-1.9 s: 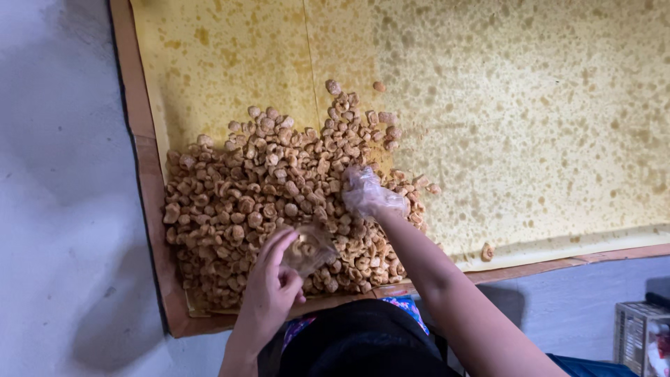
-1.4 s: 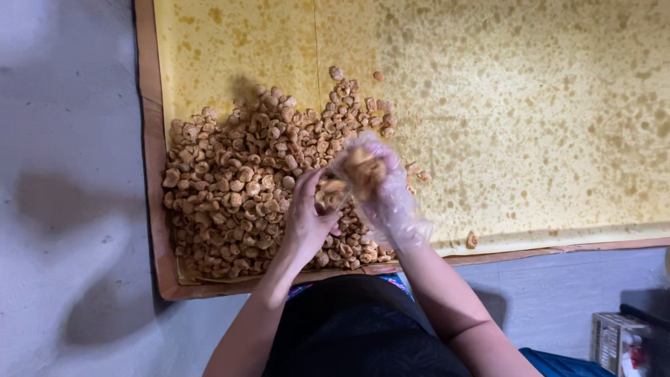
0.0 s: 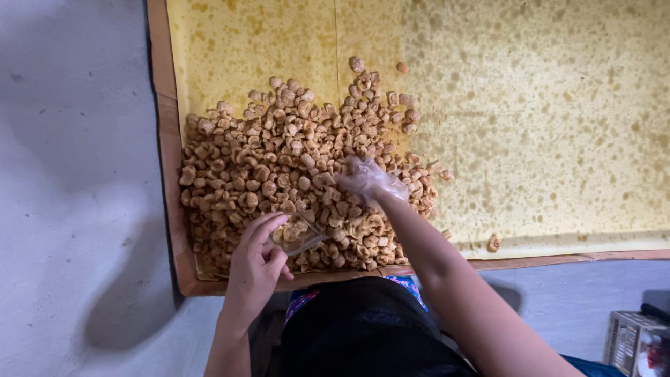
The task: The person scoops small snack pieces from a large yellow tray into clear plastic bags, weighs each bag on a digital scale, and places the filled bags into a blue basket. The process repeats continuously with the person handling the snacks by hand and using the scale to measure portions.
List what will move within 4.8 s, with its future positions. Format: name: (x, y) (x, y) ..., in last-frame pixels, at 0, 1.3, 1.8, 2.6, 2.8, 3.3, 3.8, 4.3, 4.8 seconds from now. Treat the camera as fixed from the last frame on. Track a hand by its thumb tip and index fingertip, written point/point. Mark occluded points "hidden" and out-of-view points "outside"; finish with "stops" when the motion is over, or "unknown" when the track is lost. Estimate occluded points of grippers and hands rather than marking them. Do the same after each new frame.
clear plastic snack bag: (297, 235) (350, 208) (327, 213) (343, 212) (364, 204) (332, 208) (351, 219) (493, 315) outside
small handful of golden snack pieces: hidden hidden hidden (406, 196) (392, 193) hidden hidden hidden hidden
left hand: (279, 252)/(284, 216) (335, 220)/(341, 187) (315, 231)/(320, 190) (333, 231)/(338, 194) (346, 220)/(350, 184) (317, 226)/(326, 196) (328, 231)/(345, 199) (462, 296)/(493, 289) outside
right hand: (339, 181)/(350, 174) (408, 179)/(398, 157) (456, 166)/(463, 164) (413, 183)/(420, 171) (400, 200)/(410, 182) (423, 199)/(424, 196) (412, 217)/(419, 210) (467, 294)/(473, 284) outside

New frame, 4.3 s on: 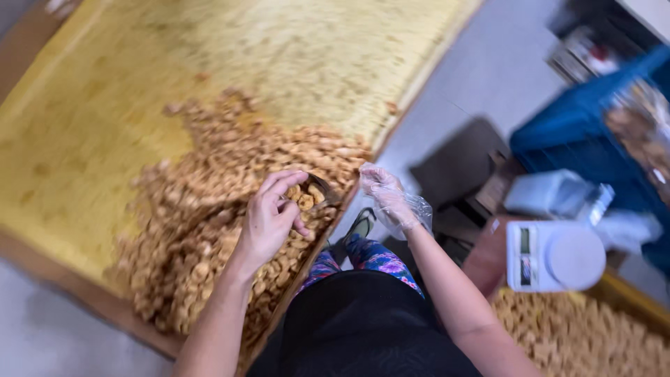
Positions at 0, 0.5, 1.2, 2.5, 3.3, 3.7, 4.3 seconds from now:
clear plastic snack bag: (312, 196) (668, 256) outside outside stops
left hand: (294, 207)/(308, 180) (601, 224)/(641, 218) outside (368, 158)/(358, 143) outside (496, 164)/(490, 151) (582, 223)/(626, 202)
right hand: (366, 185)/(364, 175) (552, 306)/(554, 299) (576, 356)/(578, 350) (568, 348)/(569, 342) (564, 359)/(568, 354) (569, 350)/(572, 345) (564, 338)/(570, 333)

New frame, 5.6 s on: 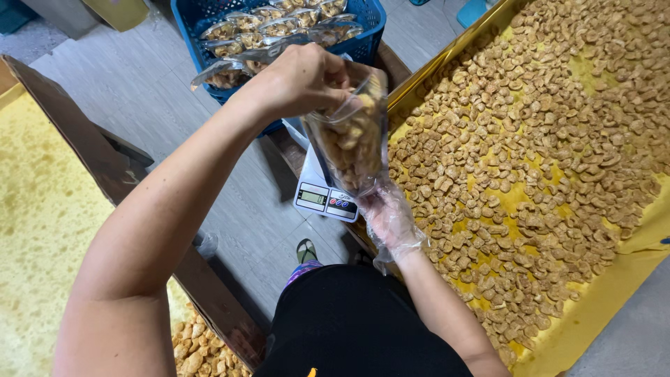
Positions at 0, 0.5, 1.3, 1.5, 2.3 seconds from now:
clear plastic snack bag: (350, 134) (342, 137) (346, 221) (338, 218) (347, 220)
left hand: (353, 101)/(340, 92) (351, 96)/(333, 90) (350, 173)/(330, 174) (341, 171)/(327, 170) (348, 168)/(347, 153)
right hand: (377, 182)/(369, 172) (370, 185)/(359, 177) (355, 166)/(353, 148) (353, 168)/(344, 157) (376, 169)/(368, 167)

